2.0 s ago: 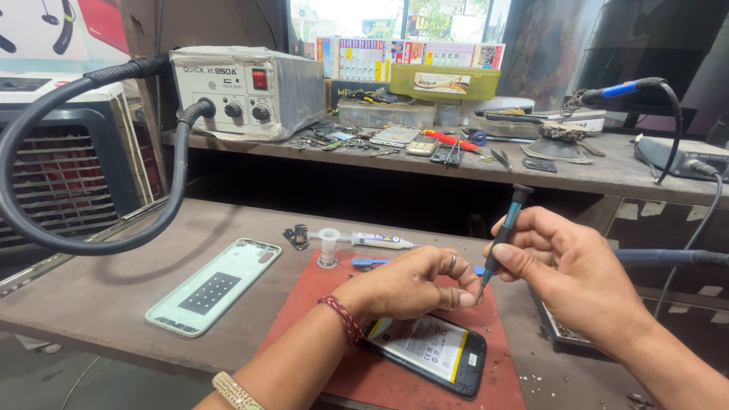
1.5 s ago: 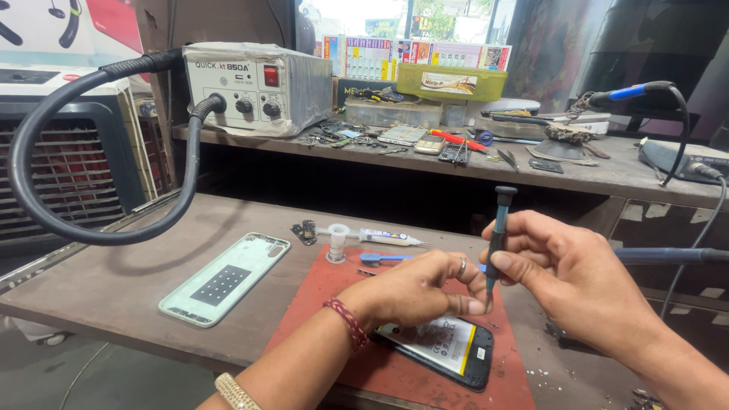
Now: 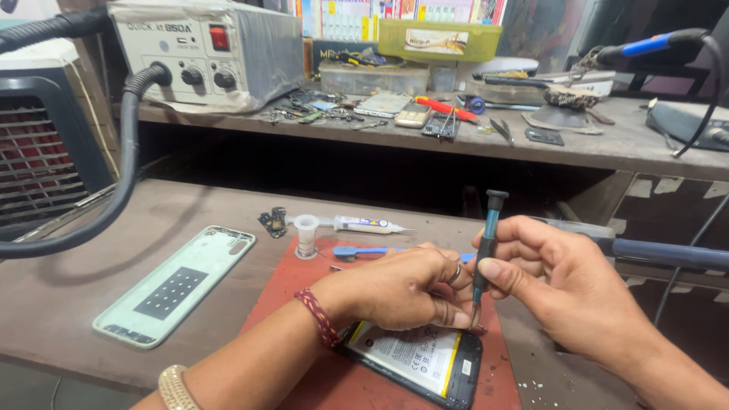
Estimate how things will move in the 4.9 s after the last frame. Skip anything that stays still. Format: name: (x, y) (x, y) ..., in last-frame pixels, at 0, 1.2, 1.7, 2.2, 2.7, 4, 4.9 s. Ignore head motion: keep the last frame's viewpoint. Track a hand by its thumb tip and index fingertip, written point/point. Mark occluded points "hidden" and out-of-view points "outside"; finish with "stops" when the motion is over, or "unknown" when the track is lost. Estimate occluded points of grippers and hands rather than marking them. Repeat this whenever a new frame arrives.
black and teal precision screwdriver: (485, 255) (483, 262) (485, 261) (482, 261) (494, 270) (510, 285) (502, 286)
left hand: (466, 326)/(457, 318) (464, 326)/(459, 317) (464, 326)/(462, 319) (463, 327)/(456, 319) (473, 337)/(473, 330) (480, 353)/(480, 341) (470, 346)/(478, 334)
right hand: (483, 267)/(479, 251) (487, 274)/(475, 257) (486, 274)/(478, 258) (482, 273)/(473, 257) (494, 284)/(485, 267) (509, 303)/(499, 280) (502, 305)/(504, 294)

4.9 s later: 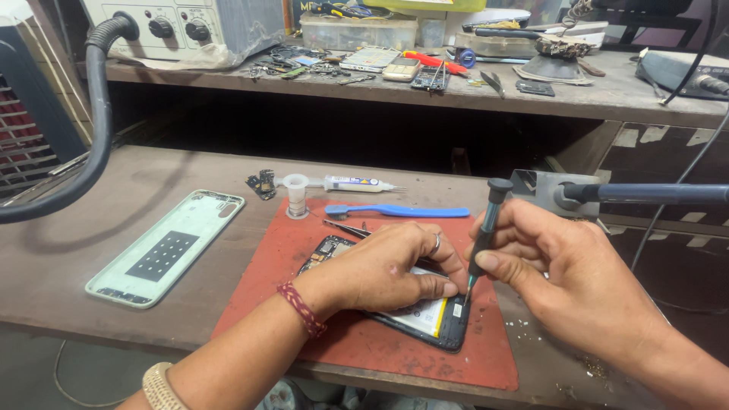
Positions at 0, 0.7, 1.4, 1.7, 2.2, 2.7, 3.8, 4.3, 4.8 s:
black and teal precision screwdriver: (483, 240) (472, 240) (478, 246) (477, 243) (480, 245) (471, 246) (479, 247) (478, 248) (468, 243)
left hand: (453, 298)/(461, 287) (444, 229)/(450, 206) (497, 222)/(519, 198) (498, 223)/(509, 193) (496, 218)/(527, 193) (485, 223)/(516, 205) (497, 229)/(505, 190) (487, 245)/(499, 192) (473, 231)/(492, 232)
right hand: (483, 258)/(485, 248) (462, 258)/(466, 235) (482, 260)/(455, 256) (476, 265)/(462, 252) (480, 256)/(455, 247) (476, 264)/(454, 254) (471, 266)/(462, 248) (477, 262)/(460, 254) (470, 266)/(448, 247)

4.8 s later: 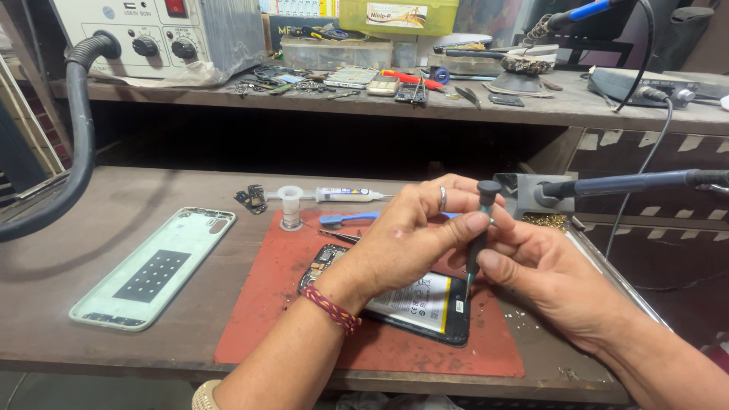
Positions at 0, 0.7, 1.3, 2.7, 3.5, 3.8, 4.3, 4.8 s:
left hand: (486, 222)/(501, 223) (487, 240)/(498, 234) (484, 240)/(492, 233) (474, 234)/(481, 233) (481, 236)/(493, 234) (483, 234)/(479, 227) (481, 230)/(496, 231) (487, 230)/(486, 216)
right hand: (481, 258)/(456, 244) (481, 266)/(454, 243) (486, 259)/(451, 235) (484, 260)/(454, 244) (484, 263)/(454, 252) (478, 260)/(458, 240) (488, 255)/(455, 230) (484, 256)/(473, 243)

